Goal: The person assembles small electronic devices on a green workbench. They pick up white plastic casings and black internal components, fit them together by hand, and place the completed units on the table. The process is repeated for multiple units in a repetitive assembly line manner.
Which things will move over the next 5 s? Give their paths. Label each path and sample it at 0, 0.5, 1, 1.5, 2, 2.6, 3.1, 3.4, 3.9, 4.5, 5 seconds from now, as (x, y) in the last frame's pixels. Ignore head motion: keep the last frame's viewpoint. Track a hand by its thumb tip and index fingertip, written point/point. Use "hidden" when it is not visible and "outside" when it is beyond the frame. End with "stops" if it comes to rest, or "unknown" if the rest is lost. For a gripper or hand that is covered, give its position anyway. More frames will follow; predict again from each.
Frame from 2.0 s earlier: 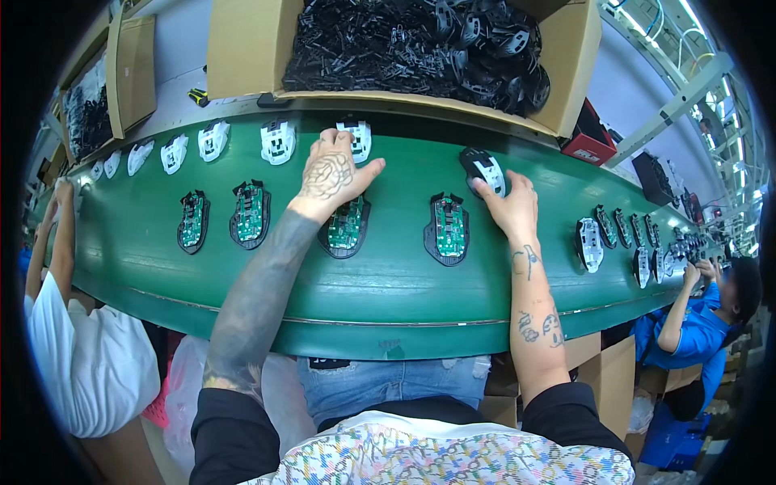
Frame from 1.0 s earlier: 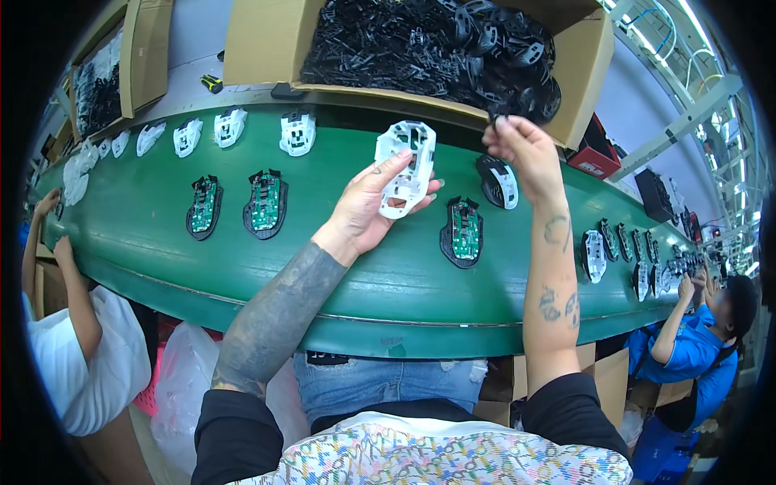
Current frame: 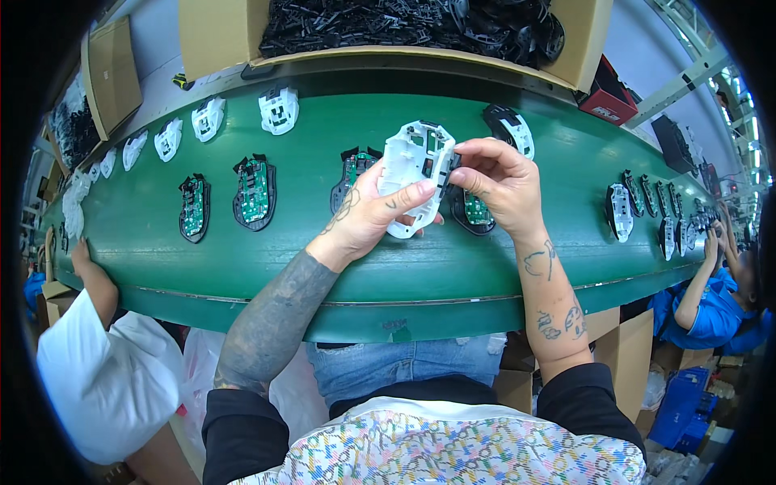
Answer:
white mouse shell: (416, 176) (410, 176) (409, 184) (394, 169) (363, 147) (368, 160) (377, 174) (371, 180) (348, 168) (327, 161) (380, 120)
small black button piece: (451, 167) (447, 165) (437, 167) (400, 167) (377, 141) (385, 147) (397, 157) hidden hidden hidden hidden
curved black side panel: hidden hidden hidden hidden hidden (455, 173) (425, 164) (406, 169) (369, 177) (362, 171) (398, 134)
left hand: (428, 184)/(429, 164) (421, 181)/(427, 164) (425, 196)/(405, 155) (403, 185)/(387, 138) (361, 141)/(379, 124) (369, 144)/(374, 129) (391, 165)/(381, 140) (398, 189)/(380, 147) (371, 183)/(359, 143) (314, 137)/(346, 135) (319, 124)/(280, 98)
right hand: (454, 178)/(456, 150) (452, 174)/(447, 149) (436, 182)/(427, 146) (438, 130)/(437, 110) (519, 46)/(526, 48) (460, 159)/(457, 132) (423, 163)/(423, 147) (400, 174)/(417, 164) (389, 192)/(395, 150) (376, 190)/(380, 139) (413, 128)/(451, 98)

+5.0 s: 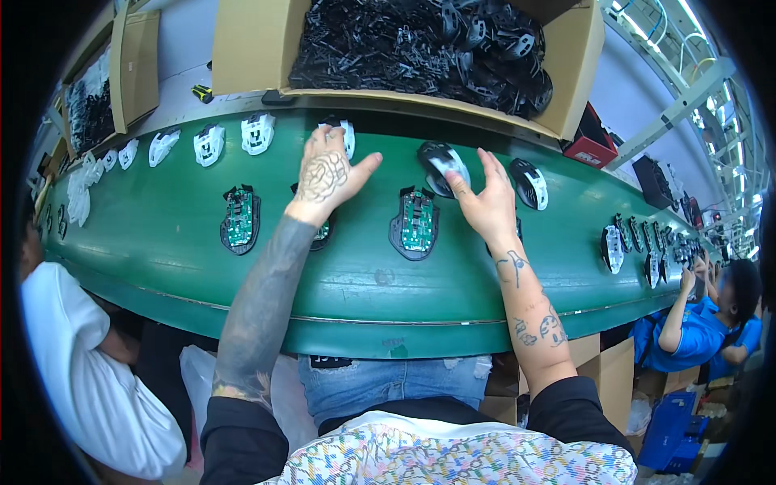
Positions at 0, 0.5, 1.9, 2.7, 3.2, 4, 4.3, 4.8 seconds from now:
white mouse shell: (339, 136) (358, 141) (372, 181) (374, 185) (384, 205) (373, 206) (369, 203) (351, 189)
small black button piece: hidden hidden (372, 179) (378, 179) (389, 189) hidden hidden hidden
curved black side panel: hidden hidden hidden (492, 116) (420, 194) (388, 200) (369, 208) (349, 198)
left hand: (374, 159)/(338, 128) (367, 155)/(331, 138) (378, 193)/(367, 165) (365, 176)/(376, 174) (383, 192)/(381, 186) (383, 198)/(376, 179) (370, 211)/(378, 174) (357, 201)/(350, 171)
right hand: (454, 174)/(484, 152) (427, 68)/(436, 69) (426, 175)/(439, 150) (510, 116)/(503, 106) (445, 212)/(434, 177) (394, 221)/(402, 179) (380, 232)/(395, 187) (382, 218)/(383, 187)

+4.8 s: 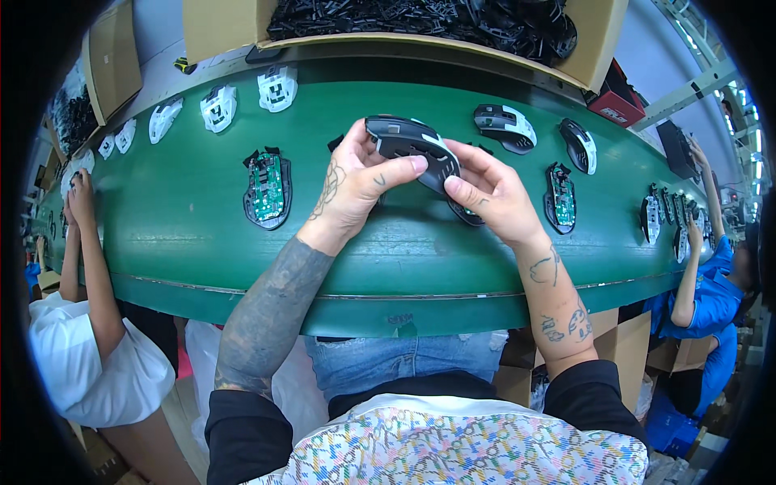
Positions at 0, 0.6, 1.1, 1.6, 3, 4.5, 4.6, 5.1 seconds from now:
white mouse shell: (412, 148) (397, 154) (405, 111) (419, 111) stops
white mouse shell: (276, 89) (276, 89) (276, 89) (292, 85) (370, 140) (368, 144) (366, 142) (361, 147)
curved black side panel: (415, 160) (397, 167) (396, 123) (413, 122) stops
small black button piece: hidden hidden hidden hidden hidden (403, 130) (400, 132) (384, 140)
left hand: (420, 163)/(403, 126) (378, 130)/(393, 129) (309, 89)/(269, 75) (306, 95)/(270, 79) (374, 141)/(378, 131) (374, 145)/(368, 129) (372, 148)/(370, 125) (377, 171)/(377, 135)
right hand: (448, 182)/(440, 144) (431, 185)/(425, 146) (413, 132)/(446, 104) (422, 27)/(439, 29) (390, 189)/(406, 142) (406, 152)/(404, 122) (402, 156)/(401, 121) (392, 161)/(389, 121)

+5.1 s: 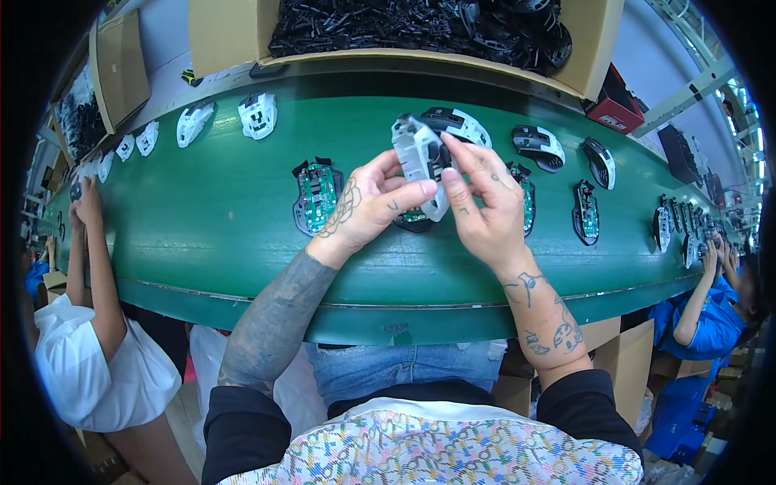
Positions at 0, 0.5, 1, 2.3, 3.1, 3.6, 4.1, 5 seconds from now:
white mouse shell: (420, 164) (404, 165) (398, 166) (388, 174) (382, 178) (382, 175) (378, 174) (363, 170)
small black button piece: (439, 158) (419, 156) (431, 164) (417, 167) (410, 165) (390, 169) (386, 166) (367, 160)
left hand: (432, 186)/(423, 151) (416, 179)/(393, 138) (423, 198)/(374, 132) (403, 198)/(379, 130) (396, 202)/(379, 134) (379, 187)/(370, 133) (375, 179)/(374, 139) (352, 171)/(371, 143)
right hand: (446, 177)/(445, 140) (428, 186)/(430, 150) (435, 171)/(436, 156) (417, 193)/(418, 148) (412, 186)/(408, 145) (406, 177)/(403, 141) (392, 184)/(389, 150) (444, 84)/(441, 76)

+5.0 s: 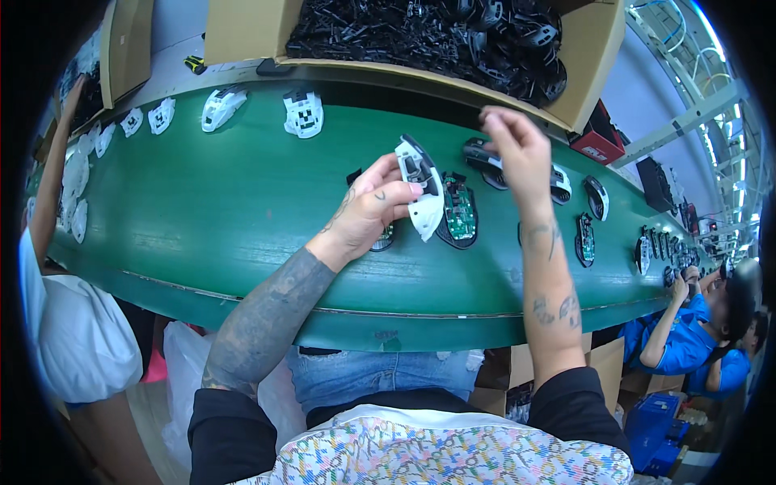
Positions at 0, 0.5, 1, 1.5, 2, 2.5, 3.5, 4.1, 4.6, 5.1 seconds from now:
white mouse shell: (420, 186) (406, 176) (406, 181) (402, 186) (395, 182) (376, 169) (396, 189) (388, 190) (390, 184) (380, 181)
small black button piece: (423, 177) (420, 171) (424, 171) (423, 175) (421, 171) (402, 152) (415, 171) hidden hidden hidden
curved black side panel: hidden hidden (500, 72) (491, 68) (485, 65) (484, 164) (446, 188) (419, 183) (380, 187) (392, 184)
left hand: (415, 185)/(422, 161) (410, 176)/(407, 151) (416, 180)/(413, 155) (413, 183)/(409, 154) (409, 179)/(404, 153) (395, 163)/(379, 140) (402, 178)/(393, 163) (415, 197)/(402, 160) (386, 191)/(377, 156) (376, 167)/(380, 154)
right hand: (491, 120)/(486, 111) (484, 80)/(490, 64) (504, 81)/(505, 63) (497, 80)/(501, 71) (487, 68)/(488, 54) (466, 169)/(476, 151) (446, 199)/(449, 161) (423, 199)/(429, 172) (405, 212)/(407, 172) (412, 202)/(412, 173)

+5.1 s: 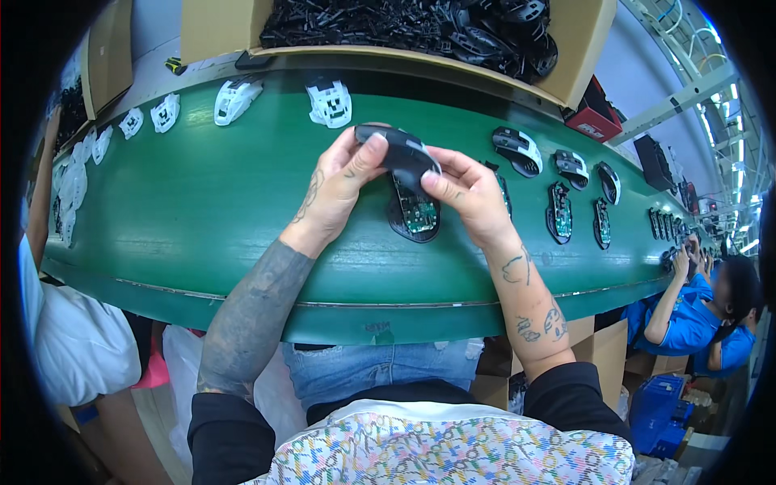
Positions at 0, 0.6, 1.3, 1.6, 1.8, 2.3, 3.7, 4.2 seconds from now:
white mouse shell: (398, 155) (442, 118) stops
white mouse shell: (329, 103) (337, 104) (337, 112) (370, 128) (382, 148) (380, 161) (376, 151) (381, 153)
small black button piece: hidden hidden (457, 24) (435, 74) (412, 131) hidden (376, 142) (381, 145)
left hand: (388, 146)/(389, 136) (367, 119)/(330, 91) (316, 103)/(332, 98) (344, 104)/(379, 99) (359, 129)/(372, 113) (370, 149)/(359, 124) (369, 148)/(364, 128) (376, 151)/(374, 137)
right hand: (422, 180)/(420, 153) (477, 80)/(483, 76) (455, 21)/(456, 23) (445, 55)/(445, 51) (424, 146)/(423, 142) (406, 180)/(406, 156) (476, 41)/(480, 39) (516, 49)/(521, 40)

